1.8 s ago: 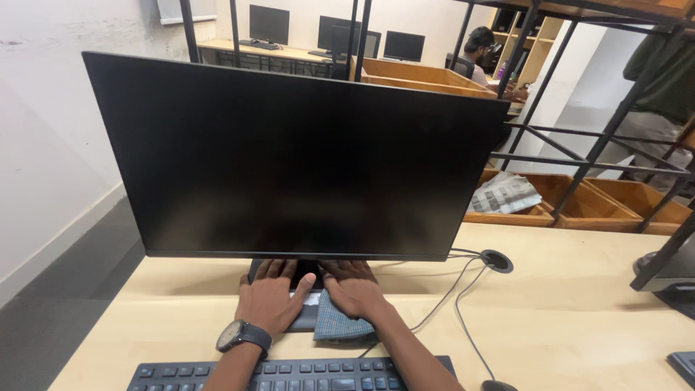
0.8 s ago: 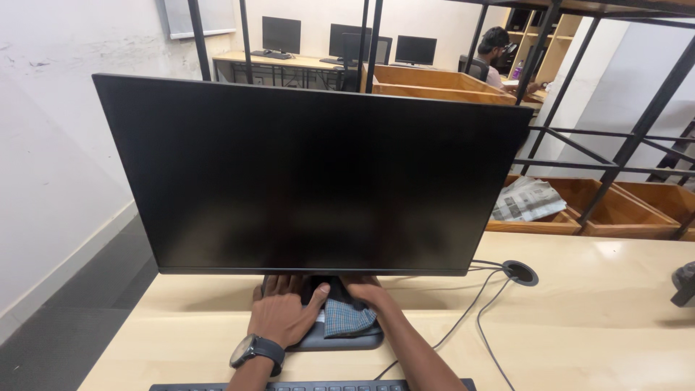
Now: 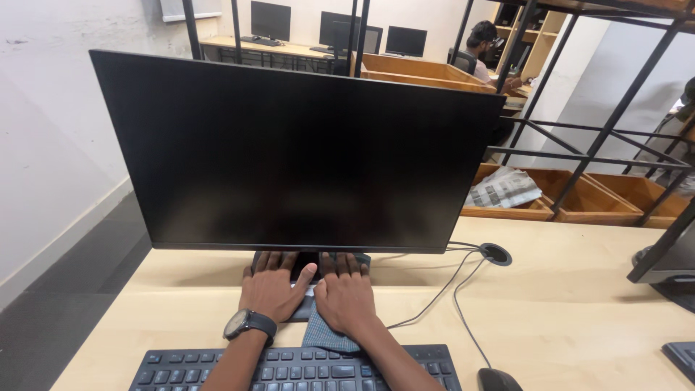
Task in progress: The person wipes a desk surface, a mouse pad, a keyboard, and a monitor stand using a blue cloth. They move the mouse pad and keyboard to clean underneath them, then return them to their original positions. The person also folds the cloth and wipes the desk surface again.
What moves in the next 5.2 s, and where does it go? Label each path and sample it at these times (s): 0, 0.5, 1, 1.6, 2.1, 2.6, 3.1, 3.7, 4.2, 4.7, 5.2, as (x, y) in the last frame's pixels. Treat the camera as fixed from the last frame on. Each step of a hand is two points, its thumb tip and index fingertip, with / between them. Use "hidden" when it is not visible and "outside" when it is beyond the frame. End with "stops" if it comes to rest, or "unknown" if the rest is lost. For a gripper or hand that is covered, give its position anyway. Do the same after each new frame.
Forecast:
blue checked cloth: (331, 315) (343, 304) (330, 312) (315, 299) (279, 309) (284, 310) (318, 300) (350, 300) (392, 283) (440, 271) (447, 269)
black widescreen monitor with rectangular base: (301, 167) (301, 167) (301, 167) (301, 167) (301, 167) (301, 167) (301, 167) (306, 164) (369, 146) (421, 137) (436, 136)
left hand: (314, 267)/(293, 248) (312, 266)/(292, 249) (313, 264)/(294, 249) (279, 251)/(268, 269) (265, 253)/(255, 250) (277, 257)/(266, 273) (306, 289)/(282, 252) (300, 320)/(262, 265) (349, 294)/(316, 244) (397, 270)/(365, 224) (418, 259)/(377, 214)
right hand: (322, 281)/(331, 254) (335, 272)/(334, 266) (326, 273)/(347, 251) (265, 307)/(271, 292) (262, 287)/(267, 276) (266, 293)/(267, 283) (276, 311)/(281, 287) (313, 320)/(340, 263) (360, 294)/(383, 250) (409, 272)/(430, 236) (422, 260)/(449, 241)

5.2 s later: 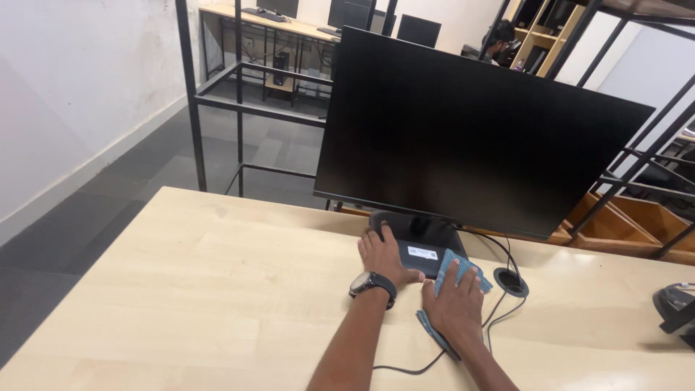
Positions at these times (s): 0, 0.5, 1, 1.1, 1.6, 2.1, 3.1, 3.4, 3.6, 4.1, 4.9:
blue checked cloth: (455, 293) (401, 305) (357, 306) (355, 305) (341, 272) (340, 249) (278, 250) (329, 243) (324, 234) (274, 266) (320, 263)
left hand: (423, 279)/(380, 222) (371, 288)/(358, 252) (288, 310)/(269, 260) (278, 308)/(259, 254) (230, 274)/(204, 231) (225, 262)/(195, 235) (221, 258)/(195, 234) (221, 257)/(197, 235) (223, 258)/(199, 233) (226, 263)/(201, 231) (343, 271)/(340, 251)
right hand: (427, 280)/(459, 261) (374, 300)/(395, 271) (321, 309)/(348, 275) (319, 304)/(345, 271) (316, 261)/(336, 239) (324, 226)/(347, 215) (258, 242)/(276, 216) (314, 232)/(334, 214) (310, 220)/(327, 203) (266, 233)/(284, 215) (364, 256)/(376, 235)

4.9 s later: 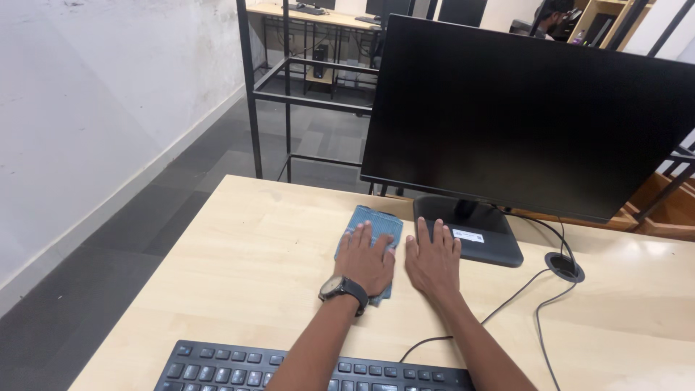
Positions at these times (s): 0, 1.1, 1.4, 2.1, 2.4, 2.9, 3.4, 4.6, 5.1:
blue checked cloth: (369, 244) (203, 220) (195, 199) (369, 209) (307, 201) (211, 210) (146, 311) (90, 318) (97, 321)
black keyboard with white sticker: (326, 375) (326, 375) (326, 375) (326, 375) (326, 375) (326, 375) (326, 375) (383, 262) (381, 262)
left hand: (391, 252)/(388, 234) (201, 212)/(194, 206) (194, 196)/(189, 191) (390, 216)/(381, 198) (329, 203)/(322, 182) (224, 207)/(216, 189) (148, 267)/(137, 281) (102, 308)/(107, 285) (117, 311)/(121, 281)
right hand: (410, 239)/(423, 219) (408, 241)/(422, 219) (408, 241)/(423, 219) (411, 242)/(423, 220) (409, 242)/(422, 220) (412, 242)/(424, 220) (414, 238)/(427, 221) (386, 314)/(356, 230) (372, 304)/(360, 242)

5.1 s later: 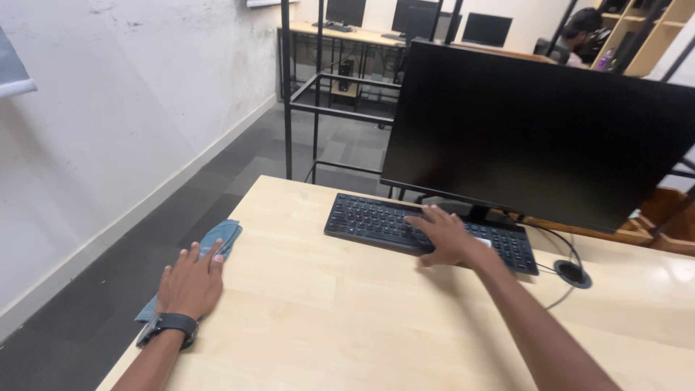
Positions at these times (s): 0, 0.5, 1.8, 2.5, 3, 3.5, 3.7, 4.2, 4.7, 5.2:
blue checked cloth: (202, 263) (268, 331) outside outside (489, 361) (487, 316) (486, 314) (379, 287) (268, 274) (113, 355)
left hand: (218, 255)/(217, 235) (310, 339)/(291, 307) outside outside/(420, 387) (387, 369)/(377, 320) (379, 297)/(370, 264) (349, 276)/(343, 246) (244, 262)/(234, 240) (173, 236)/(164, 240) (72, 271)/(88, 271)
right hand: (419, 268)/(408, 216) outside/(330, 336) outside outside (468, 342)/(484, 310) (471, 283)/(508, 280) (464, 283)/(498, 274) (354, 264)/(385, 245) (239, 258)/(274, 232) (83, 338)/(113, 325)

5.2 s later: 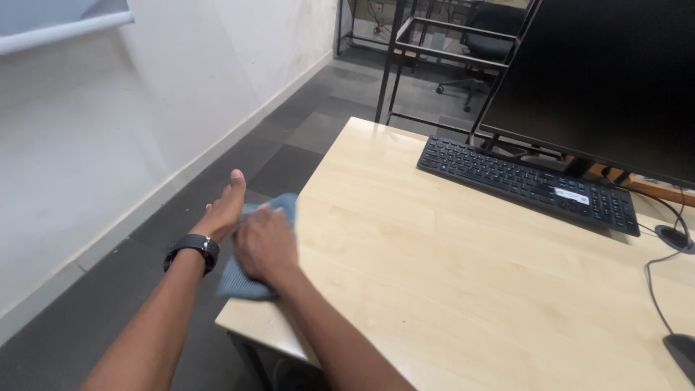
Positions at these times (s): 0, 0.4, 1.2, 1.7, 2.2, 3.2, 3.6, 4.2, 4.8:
blue checked cloth: (258, 248) (375, 229) (346, 322) (327, 287) (532, 285) (472, 248) (429, 241) (428, 238) (582, 286)
left hand: (238, 172)/(234, 180) (239, 177)/(237, 176) (301, 226)/(283, 214) (346, 218)/(324, 186) (454, 287)/(423, 249) (486, 202)/(454, 183) (484, 216)/(448, 195) (447, 220)/(446, 204) (661, 311)/(641, 271)
right hand: (241, 229)/(255, 226) (390, 207)/(366, 211) (342, 310)/(349, 273) (354, 256)/(317, 247) (506, 260)/(519, 234) (447, 235)/(466, 211) (484, 237)/(486, 230) (672, 270)/(659, 255) outside

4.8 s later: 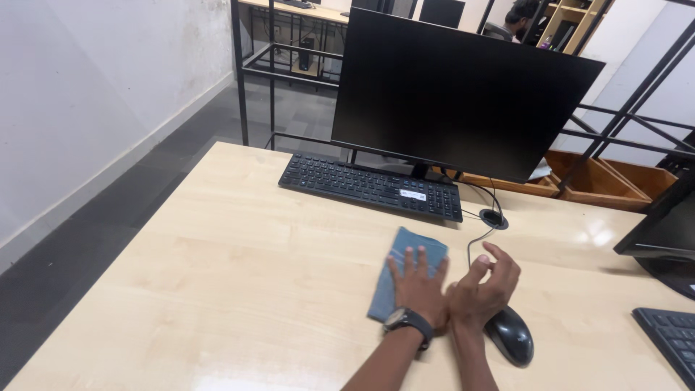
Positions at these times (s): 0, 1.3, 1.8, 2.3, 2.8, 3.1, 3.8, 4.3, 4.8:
blue checked cloth: (406, 276) (331, 221) (394, 253) (396, 253) (410, 260) (398, 266) (386, 268) (391, 273) (391, 271)
black keyboard with white sticker: (370, 187) (370, 187) (369, 186) (366, 191) (343, 237) stops
left hand: (457, 285)/(446, 255) (326, 206)/(318, 184) (369, 230)/(364, 175) (370, 222)/(368, 168) (358, 270)/(350, 212) (368, 237)/(376, 252) (367, 250)/(375, 242) (373, 278)/(383, 263) (368, 247)/(371, 249)
right hand: (484, 258)/(486, 245) (372, 245)/(383, 226) (416, 241)/(439, 226) (413, 242)/(444, 229) (426, 241)/(420, 229) (412, 245)/(404, 229) (409, 264)/(401, 260) (426, 246)/(408, 243) (392, 282)/(372, 254)

